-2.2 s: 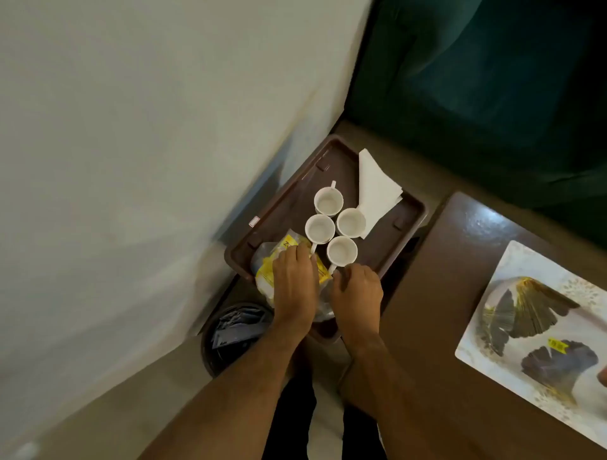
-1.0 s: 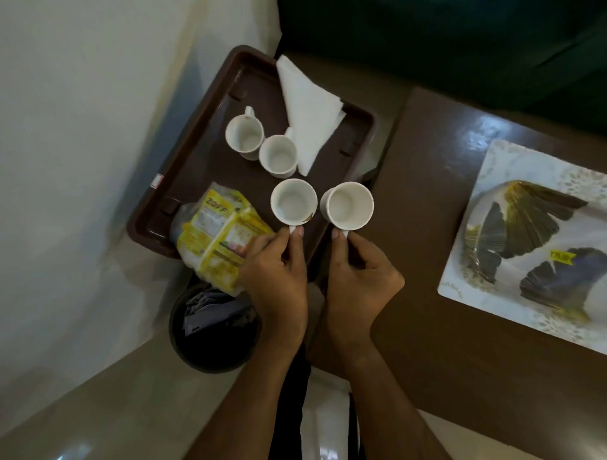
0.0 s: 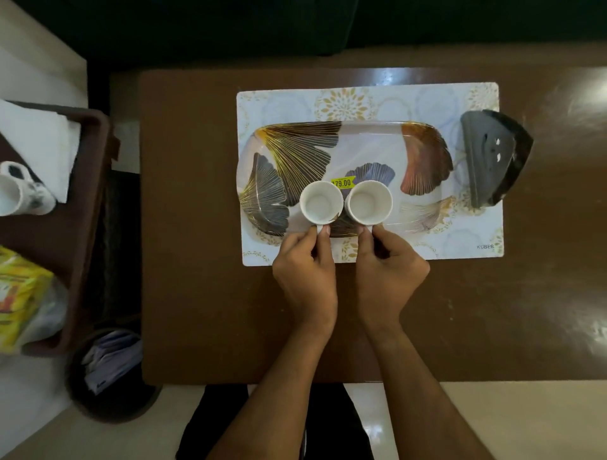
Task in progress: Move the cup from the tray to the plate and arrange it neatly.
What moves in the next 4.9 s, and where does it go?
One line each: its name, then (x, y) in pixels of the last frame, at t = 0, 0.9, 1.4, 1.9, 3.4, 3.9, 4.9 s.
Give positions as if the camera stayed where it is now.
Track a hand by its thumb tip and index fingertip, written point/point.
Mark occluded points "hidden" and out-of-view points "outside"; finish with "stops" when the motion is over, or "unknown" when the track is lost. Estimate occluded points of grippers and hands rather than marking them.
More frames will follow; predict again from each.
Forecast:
white cup with blue flowers: (322, 203) (324, 204) (336, 207) stops
white cup with blue flowers: (19, 194) (19, 194) (19, 194) (19, 194) (29, 198) (32, 199) (20, 200)
left hand: (322, 227)/(322, 227) (329, 225)/(329, 228) (321, 223)/(310, 223) (231, 222)/(206, 195) outside outside outside
right hand: (368, 226)/(366, 226) (367, 224)/(367, 226) (367, 223)/(392, 222) (247, 211)/(282, 173) (45, 216)/(16, 169) (51, 213)/(38, 184) (16, 225)/(26, 231)

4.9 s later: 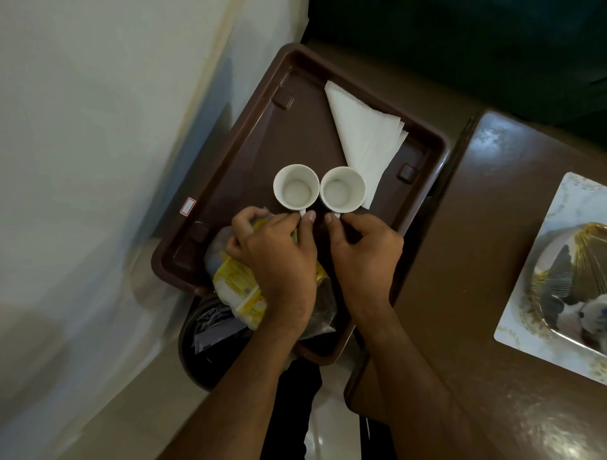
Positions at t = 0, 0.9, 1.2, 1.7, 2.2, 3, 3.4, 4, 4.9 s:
white cup with blue flowers: (296, 187) (372, 208) (460, 221) outside outside outside outside outside outside
white cup with blue flowers: (342, 190) (412, 211) (483, 229) outside outside outside outside outside outside
left hand: (308, 211)/(308, 221) (394, 239)/(388, 244) (479, 260)/(469, 268) outside outside outside outside outside outside
right hand: (334, 215)/(332, 221) (409, 245)/(406, 251) (481, 266)/(472, 275) outside outside outside outside outside outside

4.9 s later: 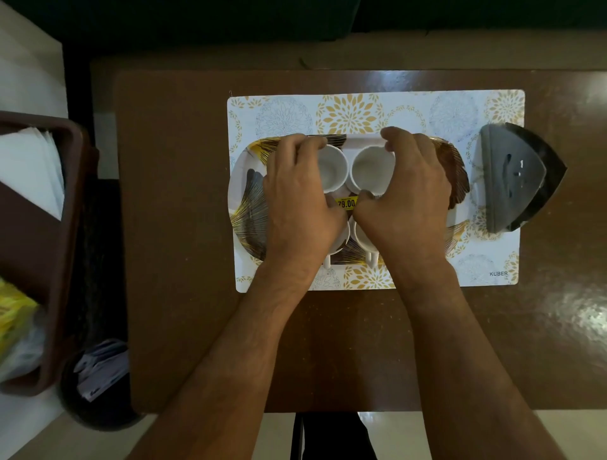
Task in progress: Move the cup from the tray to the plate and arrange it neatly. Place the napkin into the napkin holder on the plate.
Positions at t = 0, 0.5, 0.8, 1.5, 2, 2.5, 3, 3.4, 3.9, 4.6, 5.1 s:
white cup with blue flowers: (341, 237) (341, 237) (341, 237) (341, 237) (325, 226) (327, 220) (325, 220) stops
white cup with blue flowers: (362, 238) (362, 238) (362, 238) (362, 238) (377, 226) (375, 223) stops
white folded paper napkins: (34, 167) (34, 167) (34, 167) (34, 167) (34, 167) (34, 167) (34, 167) (34, 167) (34, 167) (28, 155) (51, 160)
left hand: (329, 197)/(322, 145) (338, 186)/(308, 147) (337, 186)/(311, 141) (338, 183)/(310, 137) (340, 239)/(299, 204) (345, 241)/(309, 204) (342, 241)/(305, 202) (309, 229)/(273, 192) (123, 230)/(76, 194) outside outside
right hand: (367, 192)/(388, 133) (362, 191)/(400, 137) (365, 195)/(403, 134) (364, 187)/(405, 127) (362, 235)/(404, 201) (357, 238)/(395, 205) (356, 238)/(394, 204) (335, 231)/(388, 188) (158, 232)/(194, 171) (10, 188)/(18, 153) (30, 171)/(32, 135)

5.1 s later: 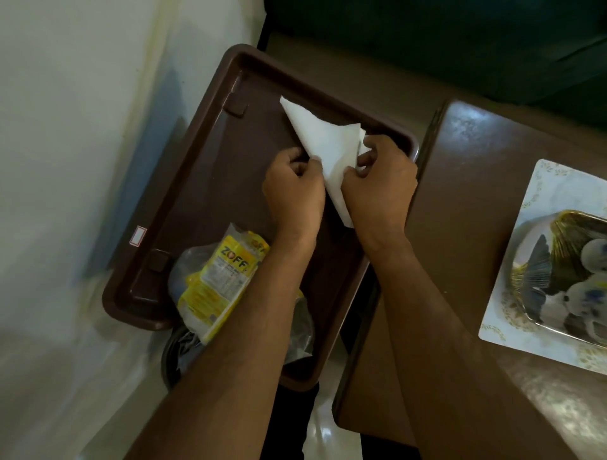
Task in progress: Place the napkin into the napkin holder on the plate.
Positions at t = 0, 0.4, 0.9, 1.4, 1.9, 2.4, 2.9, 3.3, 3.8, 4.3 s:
white folded paper napkins: (330, 152) (334, 162) (375, 186) (507, 272) outside outside outside outside outside outside
left hand: (312, 158)/(306, 151) (313, 164)/(313, 162) (368, 192)/(359, 176) (496, 265)/(505, 247) outside outside outside outside outside outside
right hand: (355, 168)/(369, 135) (360, 173)/(380, 139) (407, 185)/(415, 185) (550, 282)/(567, 254) outside outside outside outside outside outside

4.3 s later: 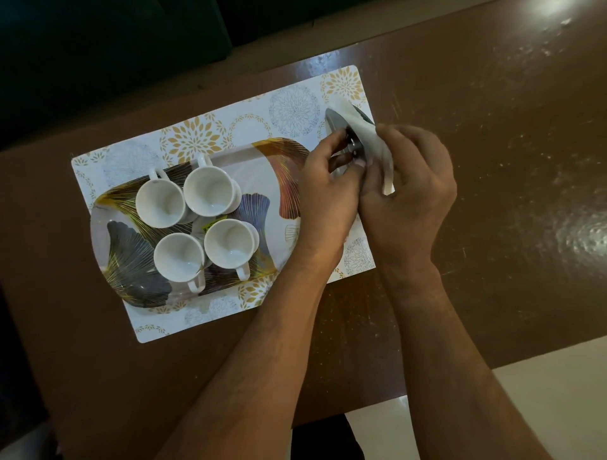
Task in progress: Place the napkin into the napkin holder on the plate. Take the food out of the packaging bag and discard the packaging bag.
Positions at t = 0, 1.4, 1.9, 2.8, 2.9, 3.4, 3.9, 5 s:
white folded paper napkins: (368, 140) (376, 165) (374, 168) (162, 322) (162, 322) hidden hidden hidden
left hand: (360, 161)/(350, 130) (354, 186)/(355, 159) (354, 182)/(354, 156) (8, 288)/(20, 251) outside outside outside outside
right hand: (385, 156)/(388, 127) (372, 180)/(389, 159) (365, 175)/(401, 149) (29, 283)/(54, 240) outside outside outside outside

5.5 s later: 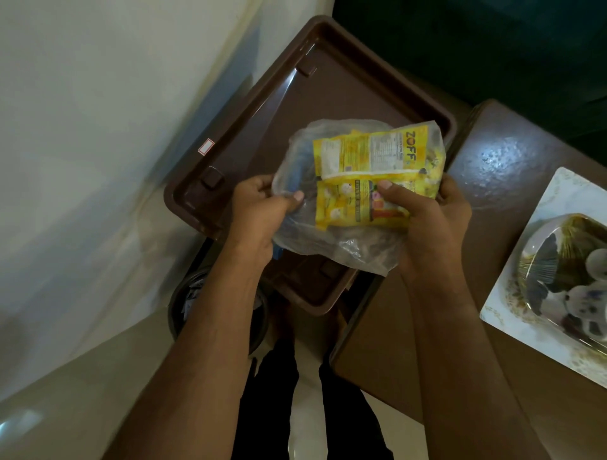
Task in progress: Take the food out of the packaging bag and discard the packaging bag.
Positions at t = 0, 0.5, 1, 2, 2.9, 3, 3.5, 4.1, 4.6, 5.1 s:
clear zip bag: (358, 193) (367, 192) (364, 193) (355, 175) (321, 132) (321, 120) (333, 138) (318, 168) (353, 173) (324, 175)
yellow food packets: (375, 176) (394, 177) (402, 185) (363, 183) (320, 158) (317, 151) (317, 191) (329, 207) (337, 223) (329, 240)
left hand: (302, 199)/(292, 185) (305, 162)/(294, 198) (296, 187)/(281, 162) (336, 225)/(348, 207) (260, 129)/(240, 116) (245, 107)/(236, 104) (246, 129)/(223, 96) (264, 121)/(208, 102) (314, 175)/(281, 109) (273, 153)/(235, 132)
right hand: (379, 190)/(401, 175) (396, 191)/(421, 175) (412, 203)/(437, 184) (387, 196)/(399, 189) (381, 102)/(379, 89) (383, 90)/(383, 78) (380, 118)/(482, 58) (379, 186)/(388, 166) (411, 141)/(468, 92) (367, 165)/(436, 101)

